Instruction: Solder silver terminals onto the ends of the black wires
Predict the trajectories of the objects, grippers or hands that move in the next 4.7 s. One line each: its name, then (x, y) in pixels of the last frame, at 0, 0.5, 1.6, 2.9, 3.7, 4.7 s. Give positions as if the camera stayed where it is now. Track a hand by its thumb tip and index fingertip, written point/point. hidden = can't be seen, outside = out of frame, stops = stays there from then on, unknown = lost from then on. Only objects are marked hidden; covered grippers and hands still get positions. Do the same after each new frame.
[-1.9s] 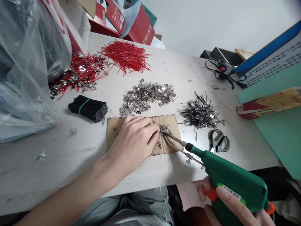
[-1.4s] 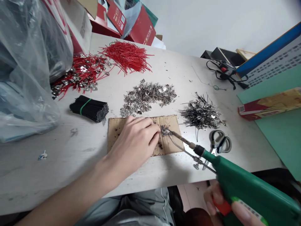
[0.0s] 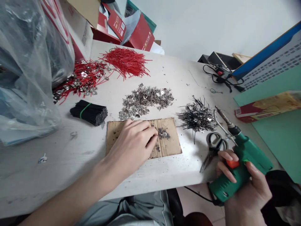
left hand: (156, 134)/(156, 139) (156, 135)/(156, 138) (154, 134)/(152, 139) (145, 111)/(144, 112) (147, 107)/(147, 111) (160, 131)/(158, 132)
right hand: (248, 165)/(238, 150) (257, 163)/(243, 150) (249, 164)/(240, 156) (250, 164)/(244, 153) unknown

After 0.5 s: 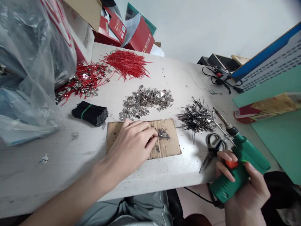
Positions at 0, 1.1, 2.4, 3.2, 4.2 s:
left hand: (156, 135)/(156, 139) (154, 134)/(152, 140) (145, 112)/(144, 113) (147, 108)/(147, 112) (160, 132)/(158, 133)
right hand: (255, 164)/(242, 151) (247, 164)/(239, 156) (249, 165)/(243, 154) unknown

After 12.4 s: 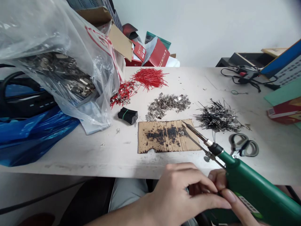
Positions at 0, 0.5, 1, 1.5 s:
green soldering gun: (252, 187) (261, 179) (254, 168) (256, 169)
short black wire: hidden (217, 185) (180, 132) hidden
left hand: (241, 213)/(224, 197) (218, 188)/(213, 184) (185, 135)/(184, 133) (188, 134)/(187, 136)
right hand: (219, 189)/(223, 181) (232, 175)/(232, 172) (234, 163)/(235, 159) (235, 164)/(235, 159)

